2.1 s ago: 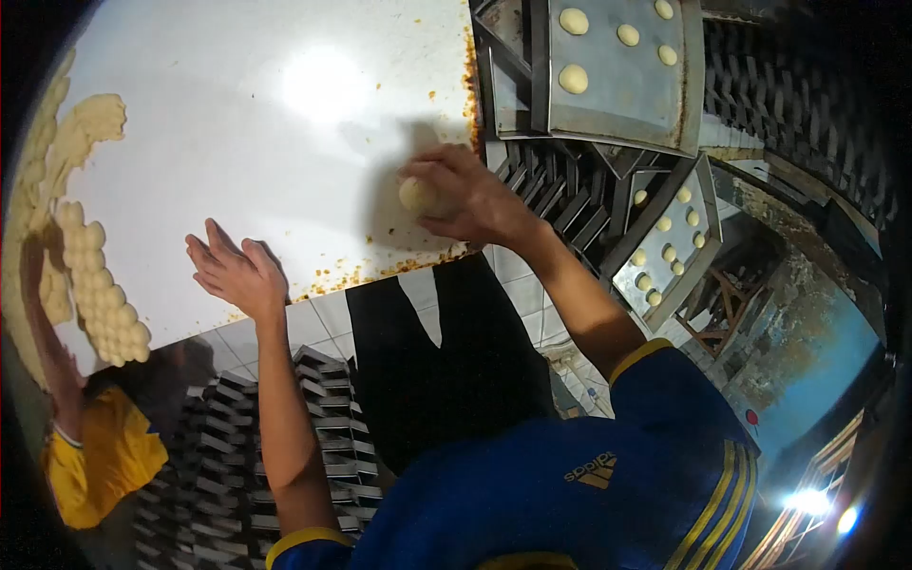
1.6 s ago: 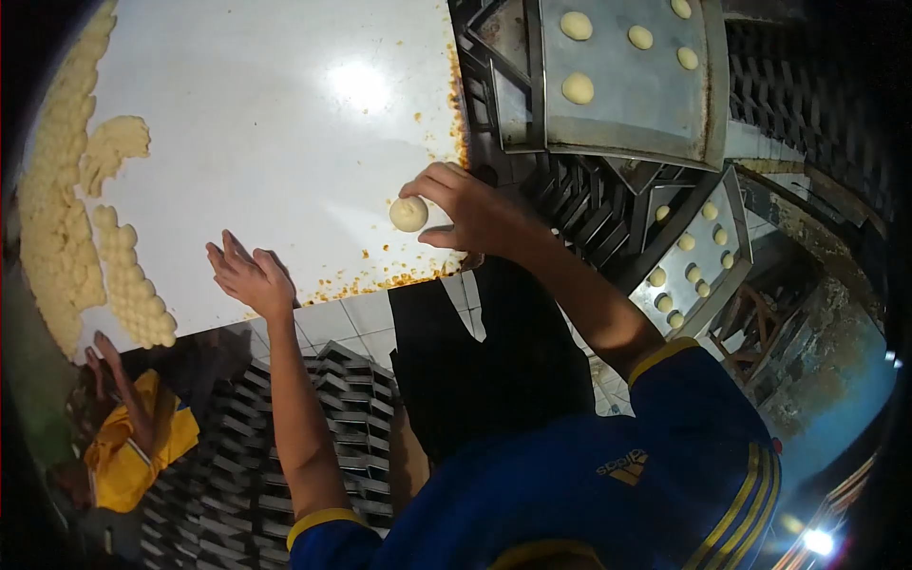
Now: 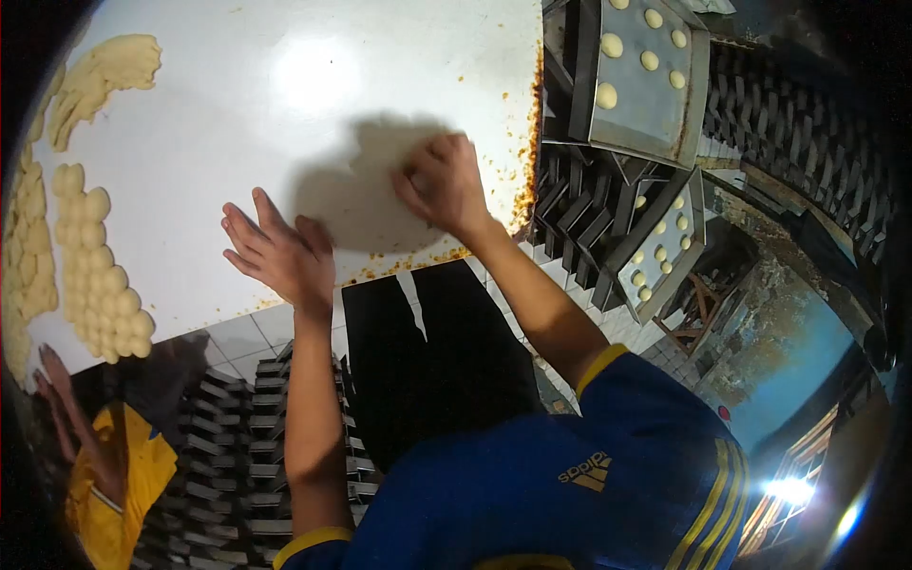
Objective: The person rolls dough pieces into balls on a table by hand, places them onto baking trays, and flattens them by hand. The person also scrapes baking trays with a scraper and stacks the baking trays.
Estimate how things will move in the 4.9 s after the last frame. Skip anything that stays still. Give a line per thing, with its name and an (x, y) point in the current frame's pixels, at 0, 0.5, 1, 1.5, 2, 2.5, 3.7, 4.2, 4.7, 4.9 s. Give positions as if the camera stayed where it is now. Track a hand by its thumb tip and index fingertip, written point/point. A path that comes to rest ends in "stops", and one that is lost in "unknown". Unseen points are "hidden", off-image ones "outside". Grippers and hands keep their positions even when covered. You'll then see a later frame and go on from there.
round dough ball: (426, 180) (477, 174) (444, 175) (480, 194) (481, 180) stops
metal baking tray of dough balls: (646, 71) (646, 71) (646, 71) (646, 71) (646, 71) (659, 98) (705, 282) (679, 255) (682, 244) (682, 244)
left hand: (299, 216)/(255, 187) (299, 215)/(255, 187) (306, 213)/(255, 190) (303, 213)/(257, 188) (304, 215)/(259, 188) (297, 217)/(260, 192) (437, 312)/(409, 281) (419, 336)/(389, 315) (381, 257)/(340, 235) (377, 204)/(339, 175)
right hand: (404, 174)/(411, 170) (455, 164)/(467, 162) (427, 171)/(438, 167) (456, 187)/(467, 186) (607, 169)/(594, 164) (609, 150)/(609, 148) (639, 337)/(643, 338) (622, 319)/(616, 308) (600, 296)/(592, 259) (479, 211)/(492, 166)

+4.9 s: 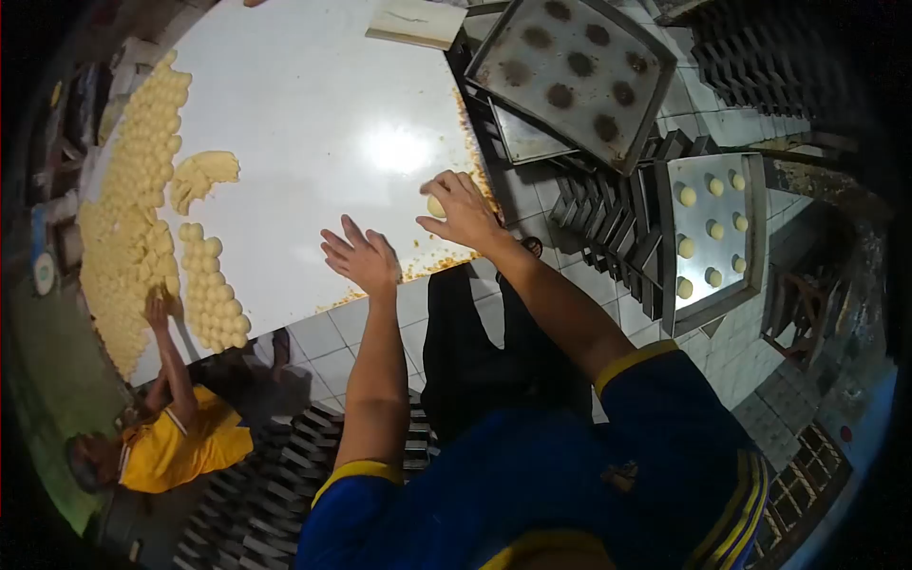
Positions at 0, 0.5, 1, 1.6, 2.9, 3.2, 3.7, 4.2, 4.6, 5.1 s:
round dough ball: (437, 204) (451, 216) (423, 193) (446, 188) (510, 68) stops
left hand: (371, 233)/(344, 218) (370, 233)/(340, 216) (370, 234)/(341, 216) (370, 232)/(341, 214) (371, 227)/(343, 213) (370, 230)/(343, 213) (373, 237)/(345, 220) (359, 234)/(329, 222) (363, 233)/(337, 215) (361, 259)/(344, 235)
right hand: (425, 222)/(427, 189) (428, 214)/(432, 210) (405, 198)/(410, 191) (423, 195)/(430, 188) (512, 70)/(516, 40) (498, 75)/(494, 48) (534, 43)/(534, 28) (236, 303)/(223, 290) (229, 324)/(224, 325) (249, 321)/(243, 319)

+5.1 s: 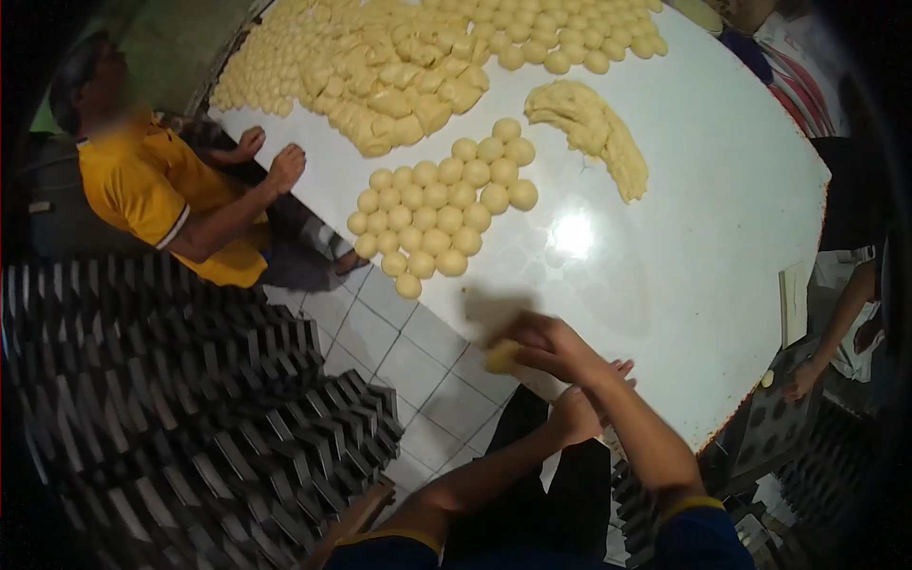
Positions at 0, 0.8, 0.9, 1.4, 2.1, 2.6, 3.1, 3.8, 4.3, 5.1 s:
round dough ball: (502, 356) (688, 398) (666, 411) (685, 428) (691, 430) (684, 424) (683, 436) (691, 433) (687, 415) (748, 438)
left hand: (622, 410)/(634, 378) (600, 408)/(629, 382) (602, 409)/(629, 384) (605, 406)/(634, 384) (606, 405)/(633, 383) (611, 408)/(634, 384) (608, 407)/(631, 383) (607, 407)/(632, 382) (610, 408)/(632, 382) (618, 408)/(640, 385)
right hand: (517, 354)/(504, 335) (679, 386)/(692, 382) (651, 403)/(660, 399) (674, 417)/(683, 421) (686, 415)/(692, 419) (682, 412)/(689, 416) (684, 425)/(689, 431) (687, 425)/(694, 430) (686, 412)/(695, 411) (749, 448)/(762, 436)

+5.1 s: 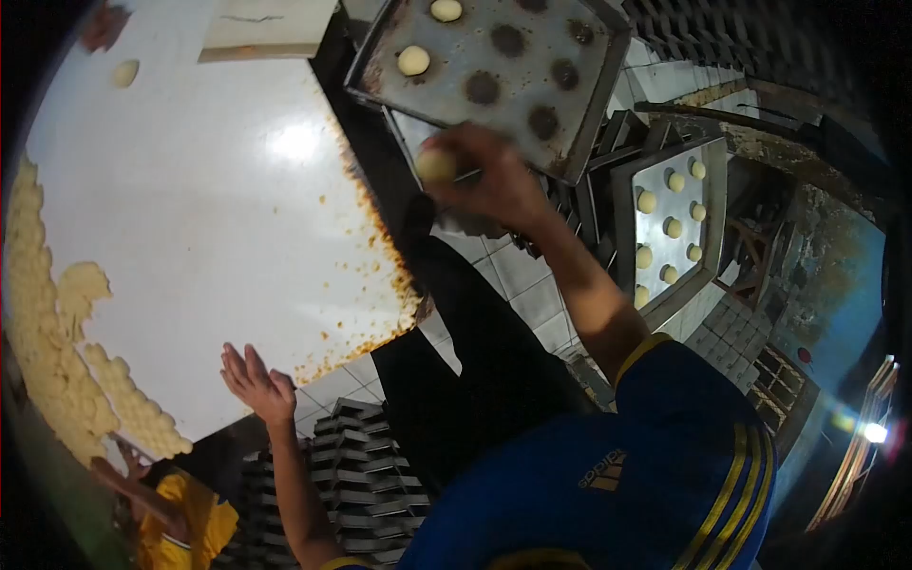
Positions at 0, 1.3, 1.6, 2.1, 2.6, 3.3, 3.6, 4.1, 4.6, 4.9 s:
round dough ball: (436, 165) (472, 89) stops
round dough ball: (184, 446) (184, 446) (183, 447) (182, 448) (196, 418) (283, 326) (323, 318) (295, 291) (276, 313) (310, 332)
round dough ball: hidden hidden hidden (170, 434) (170, 434) (244, 372) (275, 375) (237, 353) (256, 334) (232, 368)
left hand: (268, 369)/(246, 343) (269, 365)/(244, 340) (271, 370)/(245, 340) (185, 449)/(176, 459) (193, 465)/(170, 468) (247, 383)/(224, 372) (281, 376)/(265, 363) (237, 338)/(220, 336) (255, 319)/(242, 320) (231, 378)/(214, 358)
right hand: (432, 189)/(430, 151) (469, 94)/(467, 55) (548, 85)/(536, 68) (249, 329)/(246, 319) (180, 431)/(183, 418) (272, 337)/(258, 325) (311, 329)/(295, 320) (276, 302)/(271, 292) (251, 324)/(253, 312) (294, 336)/(272, 329)

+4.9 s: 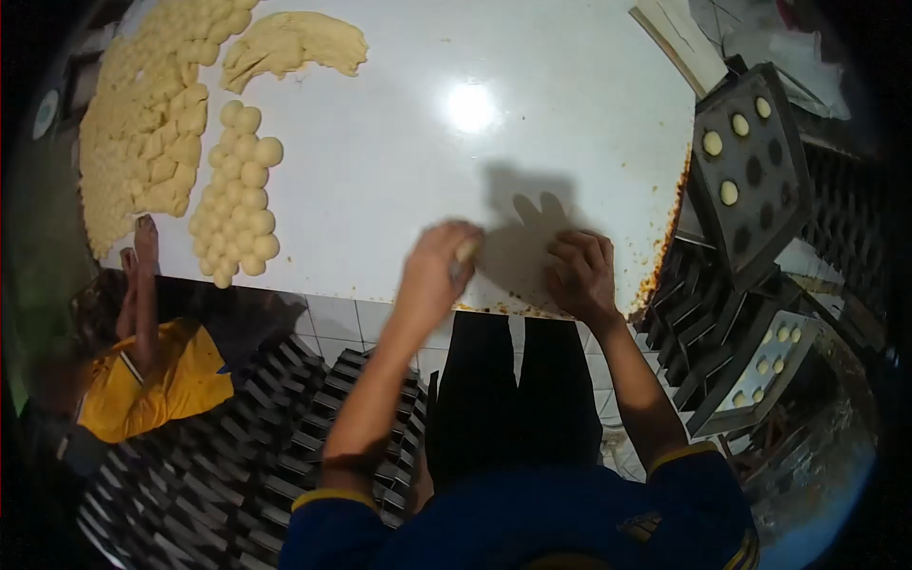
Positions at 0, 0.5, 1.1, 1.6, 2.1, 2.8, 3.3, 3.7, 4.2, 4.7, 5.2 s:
round dough ball: (569, 274) (573, 279) (570, 270) (559, 242) (558, 277) (358, 80) (395, 149) (554, 251) (562, 284) (590, 266) (572, 232)
round dough ball: (465, 249) (353, 81) (483, 267) (499, 253) (498, 286) (482, 255) (484, 255) (501, 255) (506, 285) (474, 272) (504, 231)
left hand: (465, 257)/(473, 226) (361, 82)/(348, 61) (494, 274)/(481, 250) (518, 250)/(512, 228) (522, 280)/(515, 269) (505, 251)/(499, 246) (501, 249)/(496, 248) (526, 251)/(519, 245) (533, 280)/(528, 265) (483, 263)/(479, 255) (517, 225)/(514, 219)
right hand: (553, 266)/(553, 247) (558, 269)/(558, 251) (552, 260)/(556, 246) (535, 238)/(541, 235) (539, 269)/(547, 257) (362, 81)/(352, 62) (385, 126)/(406, 138) (541, 242)/(550, 238) (540, 266)/(544, 258) (568, 260)/(573, 255) (550, 225)/(561, 226)

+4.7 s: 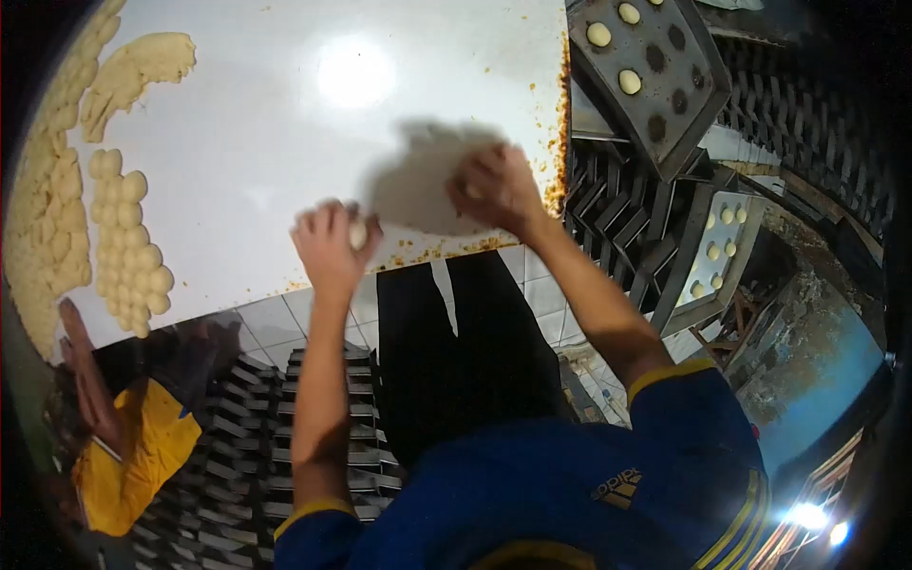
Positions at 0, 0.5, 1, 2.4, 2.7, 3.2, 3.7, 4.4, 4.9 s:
round dough ball: (476, 187) (440, 154) (442, 199) (484, 151) (669, 95) (684, 98) stops
round dough ball: (355, 232) (370, 179) (388, 218) (352, 199) (561, 48) (656, 54) (660, 61) (658, 52) (658, 52)
left hand: (361, 220)/(352, 212) (382, 167)/(375, 162) (403, 204)/(396, 193) (371, 208)/(359, 175) (594, 61)/(595, 32) (659, 67)/(671, 55) (668, 74)/(679, 55) (710, 71)/(721, 38) (311, 219)/(270, 183)
right hand: (454, 189)/(455, 181) (418, 156)/(428, 153) (414, 194)/(420, 182) (493, 176)/(488, 157) (673, 107)/(677, 83) (678, 98)/(694, 94) (676, 83)/(694, 89) (724, 112)/(722, 106) (473, 47)/(460, 35)

